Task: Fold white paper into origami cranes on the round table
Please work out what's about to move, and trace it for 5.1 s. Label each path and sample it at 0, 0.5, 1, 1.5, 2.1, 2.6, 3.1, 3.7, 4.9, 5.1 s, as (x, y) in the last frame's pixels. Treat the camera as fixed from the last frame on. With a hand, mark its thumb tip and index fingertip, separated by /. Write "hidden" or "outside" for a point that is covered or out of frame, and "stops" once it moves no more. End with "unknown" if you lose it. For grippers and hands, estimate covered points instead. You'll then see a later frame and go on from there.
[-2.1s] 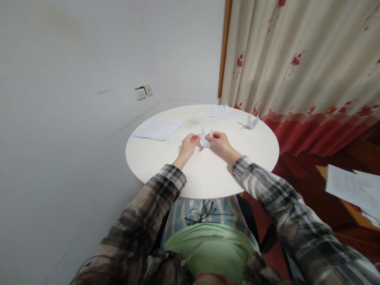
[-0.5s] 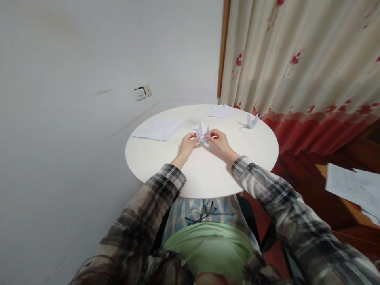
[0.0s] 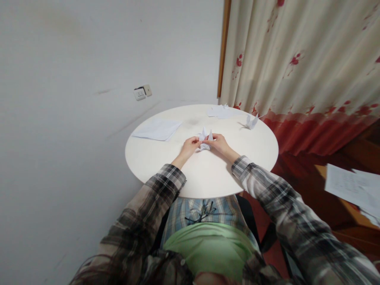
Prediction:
left hand: (203, 142)/(201, 143) (203, 142)/(201, 142) (200, 141)/(198, 141) (198, 137)/(195, 139) (198, 137)/(195, 138) (202, 139)/(200, 140) (203, 140)/(202, 137) (206, 143)/(200, 135) (206, 147)/(203, 140) (207, 147)/(204, 139)
right hand: (203, 141)/(205, 142) (205, 140)/(206, 142) (207, 140)/(209, 141) (208, 138)/(209, 139) (208, 138)/(209, 139) (208, 137)/(211, 138) (209, 135)/(212, 137) (207, 136)/(211, 137) (219, 124)/(207, 132) (215, 129)/(208, 131)

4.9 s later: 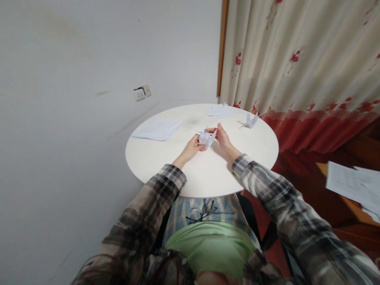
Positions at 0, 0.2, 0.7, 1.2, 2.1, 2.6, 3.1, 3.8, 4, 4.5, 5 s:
white origami paper crane: (205, 139) (206, 138) (203, 136) (205, 139) (204, 140) (204, 140) (204, 140) (206, 140) (205, 137) (200, 133) (200, 134)
left hand: (206, 147)/(203, 139) (207, 146)/(204, 138) (207, 145)/(206, 142) (207, 146)/(203, 140) (195, 143)/(202, 138) (195, 142)/(202, 137) (195, 142)/(203, 137) (196, 143)/(204, 136) (197, 142)/(202, 136) (199, 139)/(196, 134) (202, 142)/(199, 137)
right hand: (219, 123)/(207, 131) (215, 128)/(208, 130) (209, 137)/(207, 131) (211, 136)/(210, 135) (210, 138)/(210, 136) (209, 139)/(210, 137) unknown

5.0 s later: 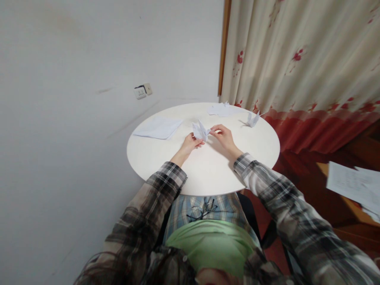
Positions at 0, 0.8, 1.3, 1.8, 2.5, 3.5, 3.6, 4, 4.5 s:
left hand: (203, 140)/(200, 136) (205, 142)/(203, 140) (204, 142)/(202, 138) (205, 143)/(203, 138) (204, 143)/(201, 139) (195, 138)/(199, 135) (194, 138)/(199, 135) (197, 140)/(197, 136) (203, 144)/(200, 139)
right hand: (211, 132)/(211, 133) (210, 134)/(212, 136) (212, 132)/(214, 135) (213, 132)/(214, 133) (212, 132)/(216, 134) (208, 130)/(208, 142) (206, 133)/(206, 142) (205, 139)/(205, 139) (206, 139)/(206, 139)

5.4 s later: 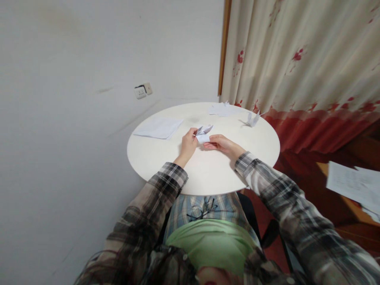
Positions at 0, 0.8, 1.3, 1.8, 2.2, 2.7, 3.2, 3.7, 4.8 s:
left hand: (195, 138)/(199, 132) (197, 140)/(202, 133) (201, 140)/(202, 136) (199, 140)/(202, 136) (200, 141)/(201, 136) (204, 142)/(201, 137) (208, 141)/(203, 137) stops
right hand: (207, 140)/(204, 140) (208, 140)/(209, 137) (209, 139)/(210, 136) (209, 139)/(210, 137) (210, 139)/(211, 135) (212, 135)/(212, 135) (213, 135)/(212, 136) (212, 135)/(210, 137) (216, 127)/(213, 129)

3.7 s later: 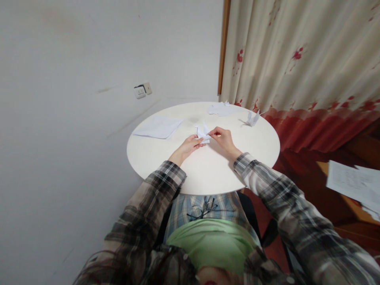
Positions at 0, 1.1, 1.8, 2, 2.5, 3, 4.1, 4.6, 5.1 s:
right hand: (211, 135)/(209, 136) (215, 127)/(213, 128) (213, 130)/(212, 129) (213, 129)/(214, 132) (214, 130)/(218, 134) (214, 132)/(217, 135) (210, 136)/(212, 133) (213, 128)/(215, 132) (209, 131)/(212, 136)

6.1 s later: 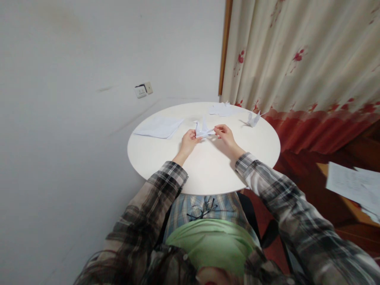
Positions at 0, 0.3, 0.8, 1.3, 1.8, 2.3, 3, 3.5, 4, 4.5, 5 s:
right hand: (214, 129)/(216, 130) (213, 131)/(215, 134) (214, 131)/(217, 136) (214, 132)/(216, 137) (215, 132)/(216, 137) (216, 129)/(217, 136) (211, 132)/(213, 136) (213, 132)/(214, 134) (215, 131)/(216, 135) (215, 130)/(217, 132) (211, 132)/(213, 137)

